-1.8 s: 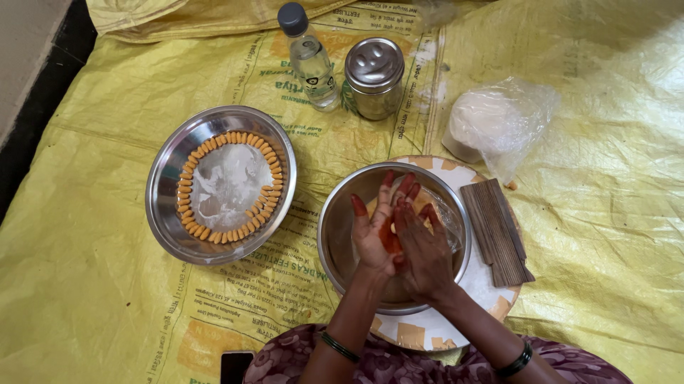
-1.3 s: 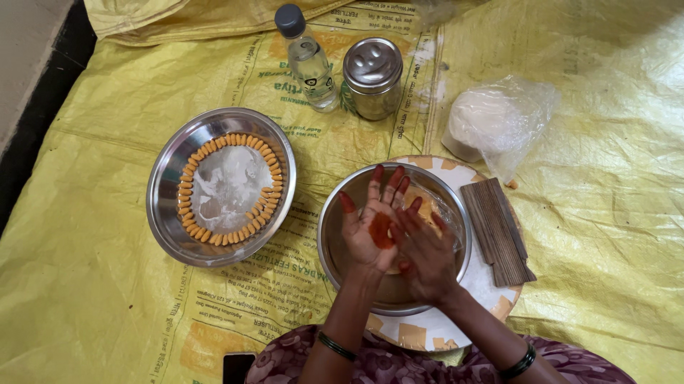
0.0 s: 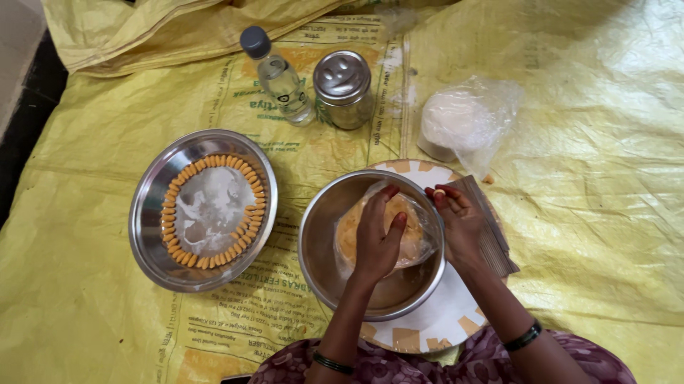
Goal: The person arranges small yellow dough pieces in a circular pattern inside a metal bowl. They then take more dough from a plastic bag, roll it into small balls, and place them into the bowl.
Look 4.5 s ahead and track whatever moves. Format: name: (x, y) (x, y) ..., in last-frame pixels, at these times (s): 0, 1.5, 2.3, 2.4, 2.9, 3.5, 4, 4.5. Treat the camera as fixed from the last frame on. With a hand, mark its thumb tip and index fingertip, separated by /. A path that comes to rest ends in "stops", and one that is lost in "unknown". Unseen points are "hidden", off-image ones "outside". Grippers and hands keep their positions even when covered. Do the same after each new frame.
left hand: (404, 215)/(396, 189) (411, 254)/(398, 200) (415, 260)/(399, 201) (411, 259)/(398, 201) (418, 257)/(396, 199) (415, 253)/(394, 198) (402, 221)/(401, 204) (401, 219)/(402, 210)
right hand: (439, 195)/(438, 188) (416, 223)/(409, 213) (419, 230)/(410, 218) (415, 229)/(408, 219) (418, 241)/(406, 223) (418, 217)/(412, 210) (422, 219)/(416, 207) (413, 224)/(408, 212)

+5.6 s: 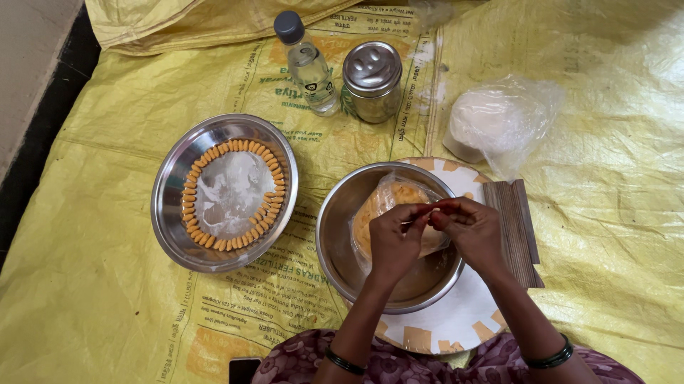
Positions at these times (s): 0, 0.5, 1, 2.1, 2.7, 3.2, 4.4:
right hand: (434, 215)/(432, 204) (434, 220)/(433, 207) (432, 225)/(428, 207) (449, 207)/(445, 195) (444, 210)/(437, 201) (447, 209)/(434, 203) (439, 215)/(437, 208)

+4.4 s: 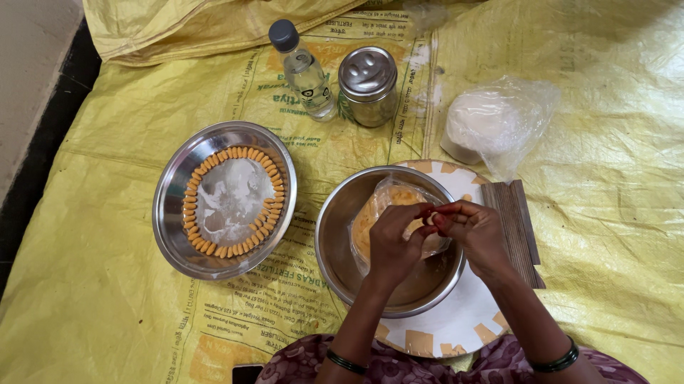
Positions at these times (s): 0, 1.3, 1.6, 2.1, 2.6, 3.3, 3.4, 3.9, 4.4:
small yellow dough ball: (434, 218) (434, 216) (432, 217) (432, 219) (393, 229) hidden hidden hidden hidden
left hand: (431, 225)/(430, 205) (432, 221)/(417, 195) (433, 221)/(419, 194) (429, 221)/(415, 197) (350, 207)/(386, 176) (343, 212)/(388, 177) stops
right hand: (437, 218)/(436, 210) (439, 217)/(438, 207) (438, 218)/(437, 208) (437, 221)/(433, 211) (402, 251)/(395, 230) (406, 255)/(396, 231) (410, 250)/(401, 224) (407, 259)/(396, 236) (402, 266)/(393, 240)

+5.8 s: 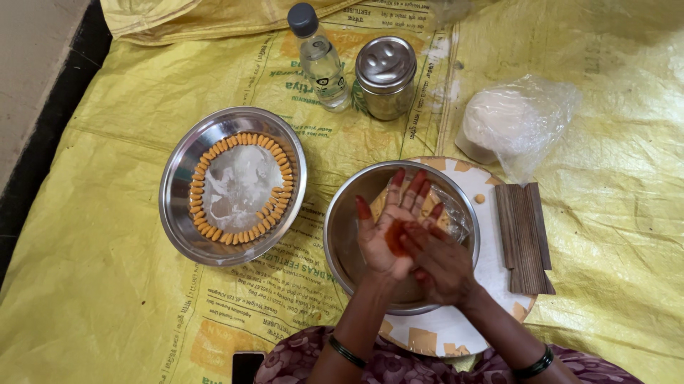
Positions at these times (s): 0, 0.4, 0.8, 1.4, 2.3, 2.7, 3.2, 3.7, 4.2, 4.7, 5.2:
small yellow dough ball: hidden hidden (412, 229) (409, 230) (404, 231) (408, 232) (467, 198) (490, 185) (487, 187) stops
left hand: (356, 200)/(406, 169) (353, 200)/(402, 168) (355, 199)/(405, 167) (359, 199)/(410, 169) (352, 199)/(403, 168) (353, 198)/(404, 168) (380, 192)/(409, 167) (432, 208)/(430, 188) (425, 222)/(429, 211) (432, 248)/(429, 201) (422, 245)/(426, 204)
right hand: (413, 265)/(401, 235) (424, 256)/(410, 227) (427, 248)/(417, 219) (417, 273)/(403, 237) (413, 255)/(407, 223) (428, 236)/(411, 218) (465, 202)/(467, 191) (496, 189)/(491, 175) (476, 187)/(471, 178) (436, 226)/(435, 212) (440, 226)/(436, 211)

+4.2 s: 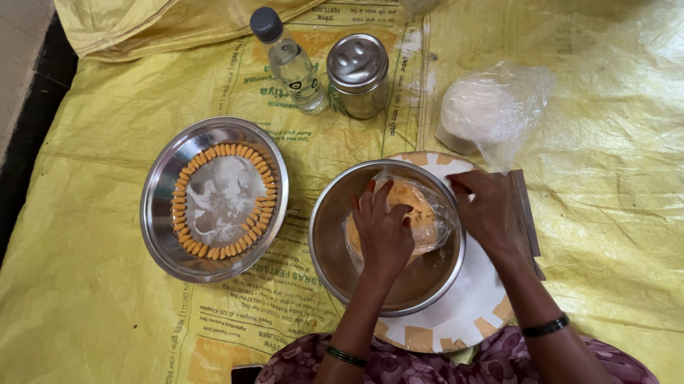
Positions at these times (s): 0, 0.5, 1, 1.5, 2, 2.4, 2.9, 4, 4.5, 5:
small yellow dough piece: hidden hidden hidden hidden hidden hidden (423, 204) (423, 211) (420, 215) (416, 219)
left hand: (407, 224)/(410, 212) (417, 249)/(409, 202) (406, 246)/(407, 205) (419, 244)/(407, 203) (425, 246)/(408, 204) (428, 244)/(408, 201) (411, 214)/(412, 198) (418, 217)/(415, 202) (416, 220)/(406, 198) (410, 220)/(405, 195)
right hand: (455, 184)/(450, 175) (419, 226)/(417, 212) (423, 225)/(418, 210) (422, 211)/(419, 206) (434, 221)/(420, 208) (430, 213)/(422, 206) (435, 207)/(429, 197) (426, 214)/(424, 203) (430, 217)/(425, 211) (424, 221)/(423, 204)

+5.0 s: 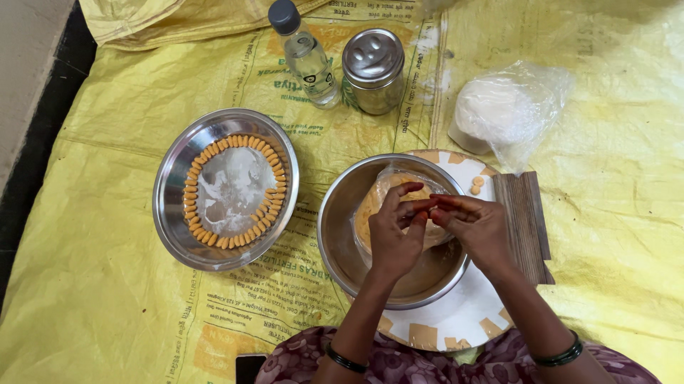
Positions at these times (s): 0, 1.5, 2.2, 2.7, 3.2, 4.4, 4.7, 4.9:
small yellow dough piece: (430, 212) (437, 204) (436, 210) (434, 206) hidden hidden (390, 225) (389, 225)
left hand: (423, 213)/(420, 187) (432, 212)/(431, 198) (429, 219)/(435, 201) (427, 211)/(429, 196) (384, 190)/(407, 171) (348, 193)/(394, 166) (358, 190)/(397, 170) (360, 189)/(396, 171)
right hand: (437, 215)/(437, 197) (441, 207)/(439, 197) (442, 210)/(439, 199) (441, 210)/(438, 196) (421, 228)/(420, 209) (396, 251)/(382, 232) (449, 208)/(441, 199) (448, 210)/(440, 200)

